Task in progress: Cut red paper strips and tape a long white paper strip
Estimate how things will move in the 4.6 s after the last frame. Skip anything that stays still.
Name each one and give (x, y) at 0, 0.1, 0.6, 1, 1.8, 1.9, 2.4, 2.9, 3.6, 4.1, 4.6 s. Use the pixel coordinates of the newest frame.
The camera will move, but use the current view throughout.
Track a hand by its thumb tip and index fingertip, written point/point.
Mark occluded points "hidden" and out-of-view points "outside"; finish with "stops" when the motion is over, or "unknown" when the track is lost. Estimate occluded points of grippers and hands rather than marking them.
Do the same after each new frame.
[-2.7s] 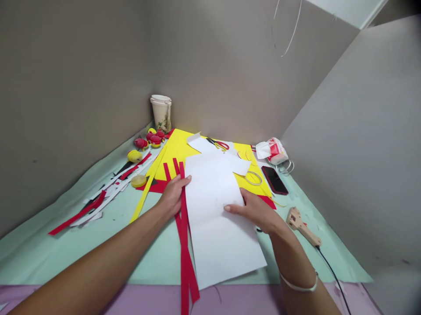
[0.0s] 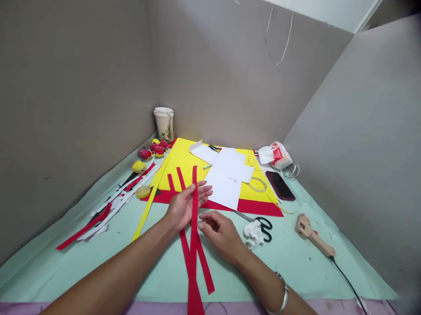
long red strip with white back: (194, 232) (197, 231) (212, 235) (224, 233) (235, 230) (235, 230) (227, 232) (217, 236) (213, 239) stops
long red strip with white back: (184, 239) (184, 239) (184, 239) (184, 242) (184, 233) (182, 230) (182, 227) (186, 236) stops
shorter red paper strip: (196, 234) (196, 234) (196, 234) (196, 234) (193, 219) (191, 217) (186, 209) stops
left hand: (197, 186)/(206, 182) (201, 188)/(210, 185) (213, 195)/(214, 190) (203, 228)/(210, 218) (218, 287)/(223, 241) (217, 277)/(220, 236) (207, 244)/(209, 219) (202, 221)/(205, 220) (206, 206)/(206, 212) stops
right hand: (201, 225)/(200, 220) (198, 228)/(198, 225) (218, 208)/(218, 217) (233, 199)/(232, 207) (238, 195)/(237, 202) (236, 196)/(236, 201) (237, 193)/(222, 196) (209, 217)/(202, 220) (206, 224)/(201, 233) stops

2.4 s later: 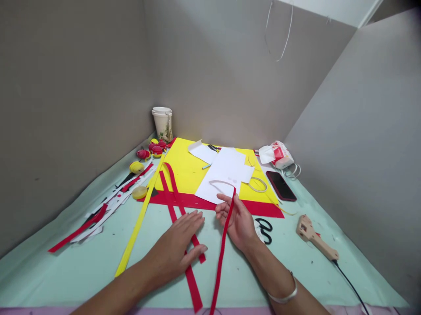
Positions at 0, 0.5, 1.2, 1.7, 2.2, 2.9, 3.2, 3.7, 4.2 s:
long red strip with white back: (224, 234) (214, 239) (210, 242) stops
long red strip with white back: (178, 229) (181, 239) stops
left hand: (204, 247)/(206, 221) (198, 223)/(201, 222) (203, 208)/(203, 213) (202, 207)/(201, 215) (202, 207)/(202, 217) (200, 203)/(200, 217) (203, 205)/(201, 216) (201, 205)/(201, 213) (199, 203)/(204, 212)
right hand: (235, 194)/(220, 197) (206, 219)/(199, 222) (202, 226)/(198, 235) (203, 222)/(196, 231) (203, 223)/(197, 234) (205, 218)/(195, 231) (205, 218)/(194, 232) (209, 215)/(197, 227) (206, 218)/(201, 231)

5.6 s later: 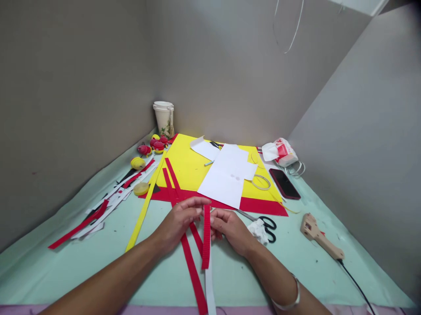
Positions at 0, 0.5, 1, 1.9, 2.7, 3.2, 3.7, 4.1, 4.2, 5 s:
long red strip with white back: (207, 249) (208, 247) (208, 248) (206, 243) (202, 241) (203, 243) (202, 242) (202, 244) (203, 244) (200, 242)
black-handled scissors: (262, 224) (262, 224) (262, 224) (262, 224) (262, 224) (262, 224) (262, 224) (262, 224) (262, 224) (252, 217)
left hand: (203, 211)/(210, 204) (204, 214)/(208, 203) (203, 217)/(210, 207) (204, 203)/(205, 210) (205, 208)/(202, 216) (204, 204)/(206, 213) (205, 206)/(203, 216) (205, 206)/(207, 213) (207, 206)/(209, 210) (211, 217)/(208, 211)
right hand: (207, 218)/(209, 228) (205, 219)/(208, 227) (205, 220)/(208, 228) (203, 220)/(205, 228) (202, 225)/(205, 233) (203, 224)/(204, 232) (202, 226)/(205, 233) (204, 221)/(206, 229) (205, 218)/(207, 226) (236, 213)/(236, 209)

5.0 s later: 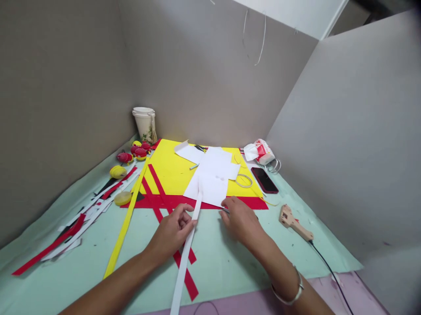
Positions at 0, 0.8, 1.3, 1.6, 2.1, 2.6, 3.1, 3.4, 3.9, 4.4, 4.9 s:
long red strip with white back: (187, 245) (187, 248) (188, 243) (186, 244) (189, 252) (222, 257) (222, 235) stops
long red strip with white back: (164, 232) (164, 232) (164, 232) (164, 232) (164, 232) (164, 232) (164, 232) (151, 242) (146, 247) (156, 246) (200, 206)
yellow paper strip: (131, 208) (131, 208) (131, 208) (131, 208) (131, 208) (131, 208) (131, 208) (131, 208) (131, 208) (131, 208) (165, 210)
black-handled scissors: (236, 214) (243, 221) (242, 198) (229, 190) stops
left hand: (197, 220)/(194, 214) (197, 219)/(195, 215) (196, 218)/(194, 214) (194, 217)/(193, 213) (194, 216)/(193, 211) (188, 213)/(188, 211) (179, 211)/(179, 205) (165, 206)/(160, 197) (170, 205)/(166, 196) (174, 208)/(173, 200) (175, 211)/(178, 203)
right hand: (222, 213)/(222, 209) (247, 223)/(241, 221) (240, 198)/(239, 197) (225, 189)/(222, 183) (205, 210)/(199, 211) (223, 236)/(210, 229) outside/(167, 272) outside/(167, 275) (179, 296)/(170, 287) (200, 283)/(185, 273) (245, 220)/(241, 211)

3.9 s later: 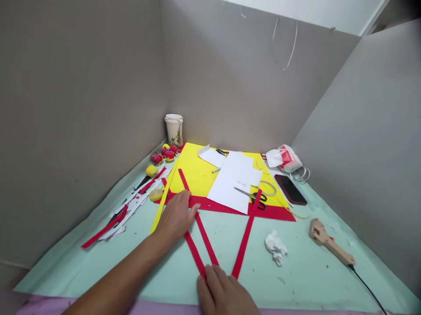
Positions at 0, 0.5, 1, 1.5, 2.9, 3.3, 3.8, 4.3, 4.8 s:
long red strip with white back: (188, 237) (196, 237) (235, 206) (287, 192) (299, 197) (308, 196) (314, 194) (310, 195) (316, 192)
yellow paper strip: (163, 199) (163, 199) (196, 207) (217, 200) (217, 200) (214, 198) (213, 196) (214, 200) (216, 182)
left hand: (197, 203)/(192, 195) (201, 206)/(199, 199) (204, 209)/(206, 202) (216, 238)/(225, 232) (234, 253)/(227, 245) (220, 209)/(208, 208) (220, 211)/(211, 205) (212, 212)/(211, 204) (218, 180)/(213, 171)
right hand: (206, 291)/(197, 281) (225, 283)/(211, 270) (276, 226)/(270, 217) (321, 208)/(318, 200) (317, 210)/(311, 203) (321, 209)/(312, 202) (324, 209)/(316, 202) (324, 210)/(315, 203) (333, 207)/(324, 201)

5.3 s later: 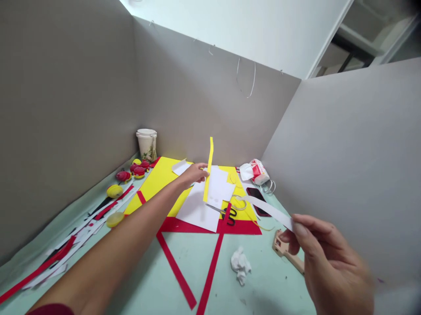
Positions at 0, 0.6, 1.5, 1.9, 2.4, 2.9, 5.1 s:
long red strip with white back: (215, 257) (215, 257) (215, 257) (215, 257) (228, 277) (238, 266) (238, 266)
long red strip with white back: (271, 211) (261, 215) (146, 267) (102, 285) (107, 281) (106, 279) (101, 285)
shorter red paper strip: (162, 242) (162, 242) (162, 242) (162, 242) (162, 242) (162, 242) (269, 203)
yellow paper strip: (209, 170) (204, 193) stops
left hand: (208, 177)/(211, 171) (209, 197)/(211, 191) (115, 261)/(147, 246) (180, 280)/(190, 279) (178, 279)/(183, 286) (170, 283)/(177, 287) (190, 306)/(201, 295)
right hand: (297, 223)/(294, 220) (278, 226)/(276, 221) (195, 262)/(192, 262) (191, 274)/(185, 269) (216, 267)/(214, 270) (200, 299)/(200, 290) (331, 240)/(348, 224)

